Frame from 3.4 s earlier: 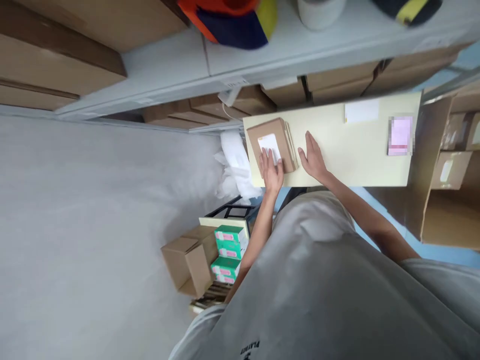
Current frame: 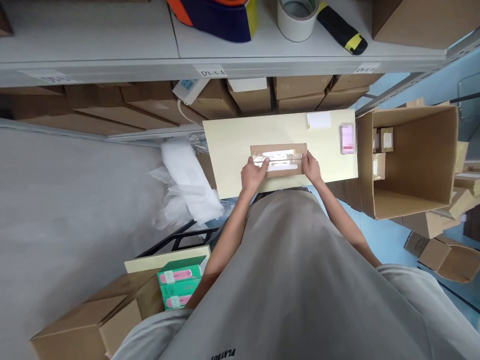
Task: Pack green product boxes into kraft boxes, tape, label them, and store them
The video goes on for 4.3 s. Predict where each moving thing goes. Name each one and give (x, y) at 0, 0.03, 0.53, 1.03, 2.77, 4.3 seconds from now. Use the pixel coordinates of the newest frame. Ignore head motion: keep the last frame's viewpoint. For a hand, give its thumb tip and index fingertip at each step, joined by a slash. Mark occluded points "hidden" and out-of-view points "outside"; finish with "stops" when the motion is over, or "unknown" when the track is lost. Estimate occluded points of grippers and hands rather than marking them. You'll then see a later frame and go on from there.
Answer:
small taped kraft box: (278, 160) (278, 160) (280, 162) (281, 144) (280, 142) (265, 144)
left hand: (268, 157)/(259, 158) (269, 158)/(259, 158) (265, 161)/(262, 161) (264, 166)/(261, 156) (261, 154)/(258, 152) (304, 128)/(304, 127)

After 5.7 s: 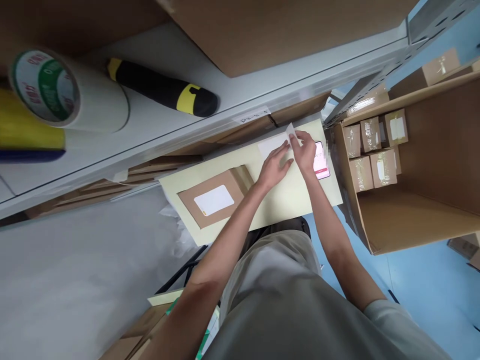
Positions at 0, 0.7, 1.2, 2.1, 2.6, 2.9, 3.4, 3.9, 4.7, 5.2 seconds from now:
white label with yellow corner: (293, 136) (300, 134) (317, 143) (230, 229) (116, 308) (55, 336) outside (33, 346) outside outside
left hand: (292, 161)/(292, 145) (291, 160)/(291, 134) (297, 163)/(291, 136) (242, 222)/(244, 219) (169, 278)/(189, 254) (111, 292)/(136, 253) (108, 314)/(131, 299) (123, 271)/(130, 274) (118, 342)/(141, 313) (117, 343)/(136, 318)
right hand: (289, 132)/(290, 128) (312, 122)/(309, 130) (331, 135)/(324, 139) (263, 220)/(252, 212) (191, 281)/(191, 257) (145, 301)/(155, 270) (115, 310)/(116, 278) (133, 304)/(143, 280) (144, 309)/(127, 289) (125, 326)/(127, 295)

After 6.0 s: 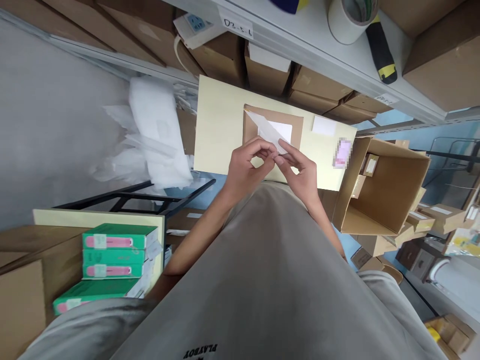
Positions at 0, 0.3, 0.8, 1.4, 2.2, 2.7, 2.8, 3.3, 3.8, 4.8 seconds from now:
white label with yellow corner: (268, 131) (270, 130) (250, 158) (248, 152) (258, 145) (267, 153) (269, 157) (274, 162) (275, 156) (275, 134)
left hand: (282, 155)/(275, 157) (278, 159)/(274, 161) (221, 151)/(222, 149) unknown
right hand: (271, 158)/(274, 137) (276, 152)/(277, 154) (268, 154)/(272, 162) (260, 159)/(262, 164) (249, 170)/(250, 174) (264, 167)/(261, 167) (276, 158)/(271, 159) (285, 155)/(285, 159) (286, 158)/(289, 164) (289, 133)/(291, 135)

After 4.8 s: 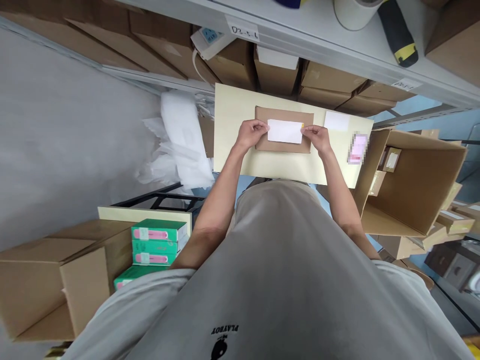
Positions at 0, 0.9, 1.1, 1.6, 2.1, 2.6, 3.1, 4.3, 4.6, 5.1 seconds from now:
left hand: (271, 128)/(267, 129) (270, 128)/(267, 130) (269, 128)/(267, 130) (269, 128)/(268, 131) (268, 129)/(268, 131) (267, 129)/(268, 130) (268, 130)/(268, 131) (277, 131)/(268, 131) (274, 125)/(266, 131) (292, 142)/(295, 128)
right hand: (299, 129)/(302, 131) (298, 128)/(301, 132) (298, 128)/(301, 132) (299, 129)/(300, 132) (299, 128)/(300, 132) (298, 128)/(300, 132) (298, 130)/(300, 133) (295, 127)/(298, 132) (296, 126)/(300, 130) (287, 141)/(286, 129)

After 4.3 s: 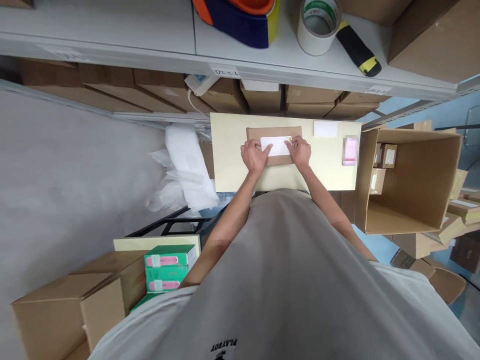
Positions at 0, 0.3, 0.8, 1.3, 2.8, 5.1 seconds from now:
small taped kraft box: (275, 146) (275, 146) (275, 146) (275, 146) (275, 146) (299, 178)
left hand: (270, 146)/(261, 147) (266, 141)/(260, 147) (285, 155)/(285, 141) (280, 153)/(272, 137) (273, 163)/(277, 150) unknown
right hand: (286, 139)/(290, 144) (287, 138)/(291, 141) (280, 154)/(278, 142) (280, 151)/(282, 138) (282, 162)/(286, 149) (318, 192)/(322, 187)

